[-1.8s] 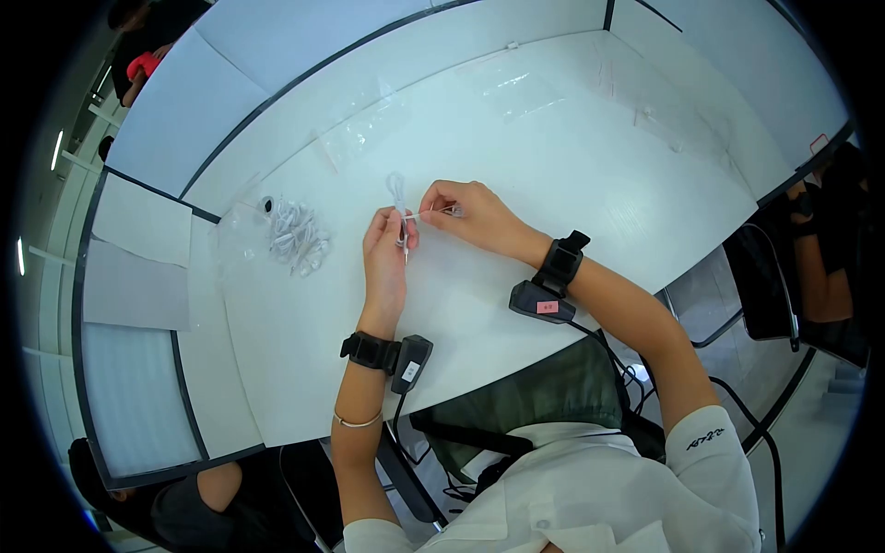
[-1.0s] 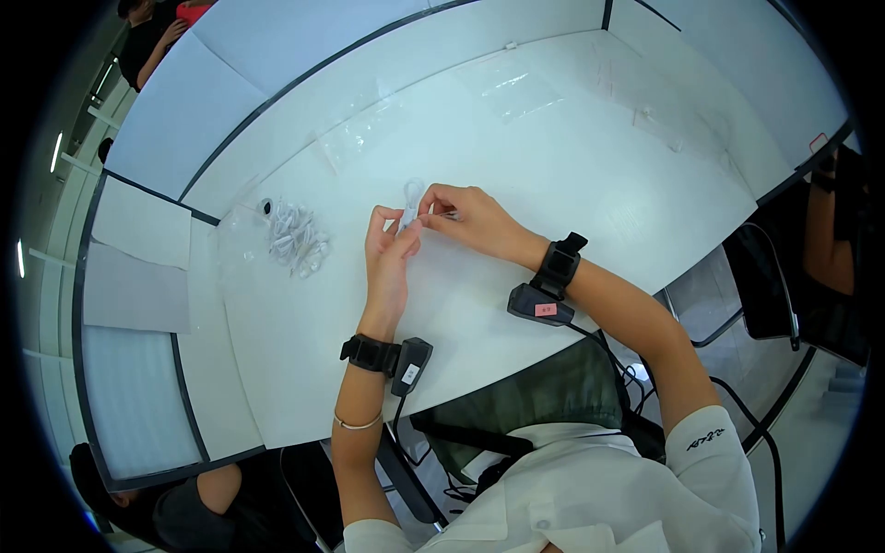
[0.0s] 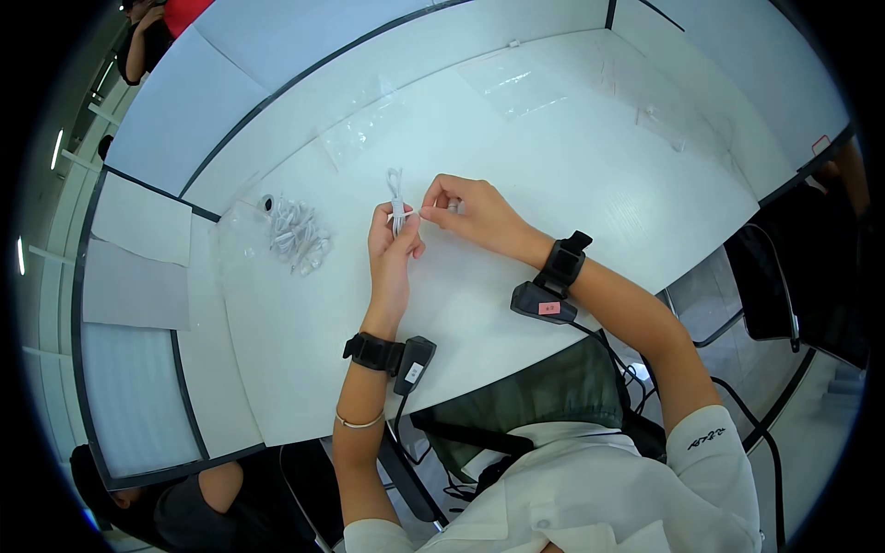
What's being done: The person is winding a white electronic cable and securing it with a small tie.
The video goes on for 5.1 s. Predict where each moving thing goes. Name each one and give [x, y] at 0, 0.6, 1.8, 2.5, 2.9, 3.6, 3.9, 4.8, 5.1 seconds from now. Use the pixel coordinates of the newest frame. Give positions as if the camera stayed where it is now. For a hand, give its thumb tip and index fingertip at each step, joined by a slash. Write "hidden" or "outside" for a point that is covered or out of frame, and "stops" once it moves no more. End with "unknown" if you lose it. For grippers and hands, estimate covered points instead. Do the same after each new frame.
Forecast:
white earphone cable bundle: [398, 206] [391, 201] [415, 210] [445, 240] [449, 244] [429, 215] [401, 206] [397, 202] [392, 200]
left hand: [412, 214]/[410, 210] [399, 209]/[394, 207] [412, 214]/[416, 219] [441, 251]/[442, 244] [445, 255]/[448, 250] [427, 228]/[425, 228] [407, 213]/[404, 214] [398, 211]/[402, 211] [389, 208]/[399, 205]
right hand: [429, 214]/[432, 210] [422, 216]/[428, 218] [429, 213]/[420, 219] [434, 236]/[429, 234] [437, 234]/[425, 240] [446, 168]/[432, 188] [428, 196]/[415, 215] [421, 246]/[417, 241] [422, 233]/[427, 249]

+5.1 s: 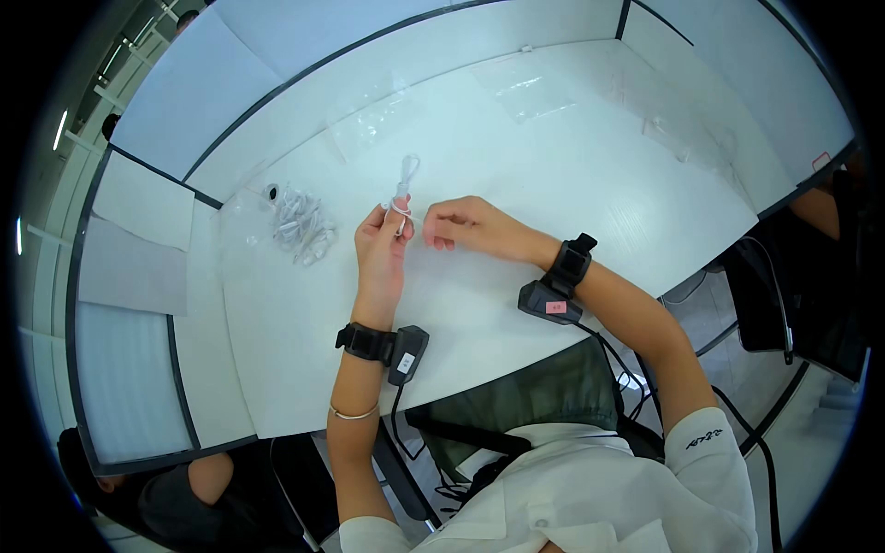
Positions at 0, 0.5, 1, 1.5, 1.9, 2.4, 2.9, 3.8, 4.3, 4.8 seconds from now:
white earphone cable bundle: [402, 194] [448, 221] [454, 233] [435, 218] [435, 216] [432, 217] [430, 203] stops
left hand: [399, 202]/[409, 199] [441, 235]/[441, 234] [452, 245]/[449, 236] [436, 225]/[428, 223] [439, 226]/[410, 207] [437, 228]/[432, 228] [422, 218]/[426, 212] [435, 217]/[439, 216] [427, 214]/[435, 214] [429, 213]/[434, 215]
right hand: [431, 227]/[435, 244] [438, 208]/[433, 214] [447, 219]/[431, 213] [440, 229]/[420, 200] [441, 227]/[424, 213] [437, 223]/[423, 212] [444, 197]/[425, 192] [445, 209]/[434, 200] [440, 212]/[431, 199] [439, 206]/[428, 194]

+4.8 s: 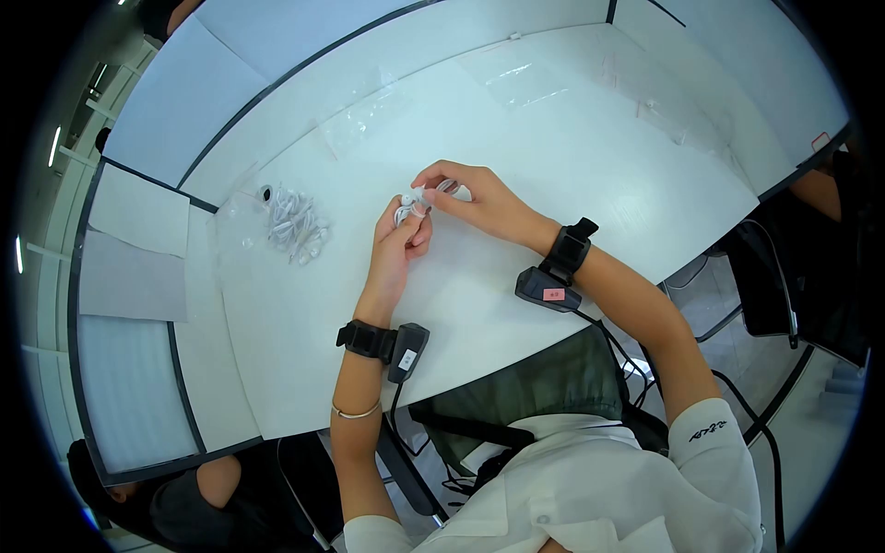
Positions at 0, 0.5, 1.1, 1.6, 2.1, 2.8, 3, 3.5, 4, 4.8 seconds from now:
left hand: [420, 206]/[425, 208] [405, 202]/[406, 212] [412, 204]/[404, 217] [415, 203]/[407, 217] [417, 205]/[416, 215] [420, 204]/[414, 218] [422, 207]/[420, 219] [411, 209]/[422, 203] [410, 204]/[421, 205] [409, 201]/[409, 214]
right hand: [430, 199]/[418, 187] [431, 212]/[425, 198] [428, 214]/[432, 210] [430, 212]/[433, 207] [431, 216]/[435, 210] [439, 182]/[415, 167] [438, 191]/[421, 188] [433, 214]/[428, 199] [430, 211]/[415, 197] [441, 195]/[430, 178]

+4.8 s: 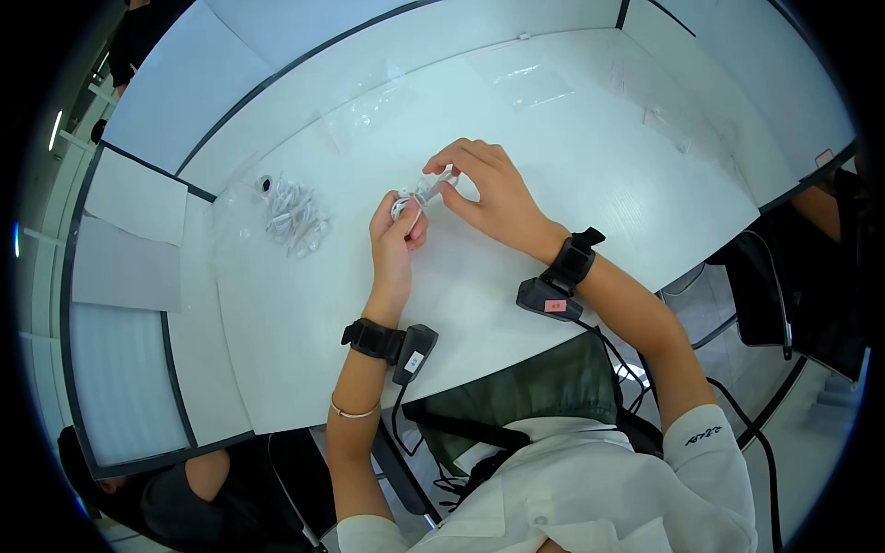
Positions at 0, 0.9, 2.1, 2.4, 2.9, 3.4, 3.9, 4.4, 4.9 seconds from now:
white earphone cable bundle: [423, 195] [444, 205] [431, 194] [428, 194] [431, 193] [430, 191] [432, 193] [427, 193] [415, 187]
left hand: [413, 197]/[413, 211] [429, 209]/[431, 215] [416, 202]/[432, 202] [413, 197]/[426, 208] [420, 194]/[425, 217] [422, 195]/[430, 215] [420, 197]/[429, 218] [416, 195]/[425, 209] [404, 192]/[414, 208]
right hand: [447, 193]/[437, 175] [451, 183]/[448, 190] [434, 209]/[431, 197] [433, 211]/[428, 195] [436, 203]/[432, 191] [437, 199]/[426, 179] [439, 205]/[426, 189] [433, 218]/[422, 189] [424, 211]/[415, 190]

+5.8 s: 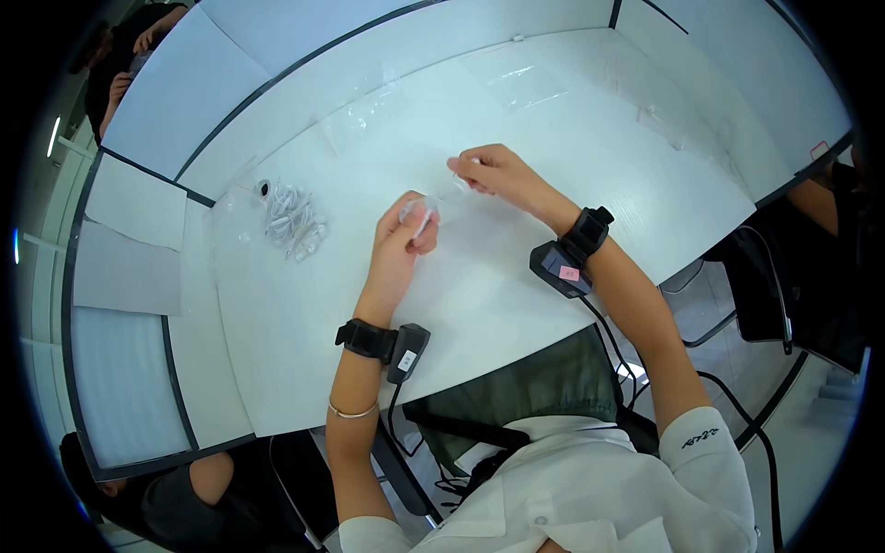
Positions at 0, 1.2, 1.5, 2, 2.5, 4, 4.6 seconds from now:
white earphone cable bundle: [433, 202] [417, 186] [420, 192] [416, 189] [413, 187] [395, 186] [391, 188]
left hand: [421, 203]/[430, 223] [413, 196]/[429, 202] [430, 204]/[431, 200] [425, 205]/[424, 200] [418, 197]/[421, 207] [394, 184]/[414, 200] [397, 195]/[385, 198]
right hand: [448, 164]/[473, 189] [429, 195]/[433, 194] [433, 193]/[433, 193] [432, 199]/[430, 198] [428, 199]/[436, 199] [424, 205]/[425, 217] [427, 202]/[430, 210]

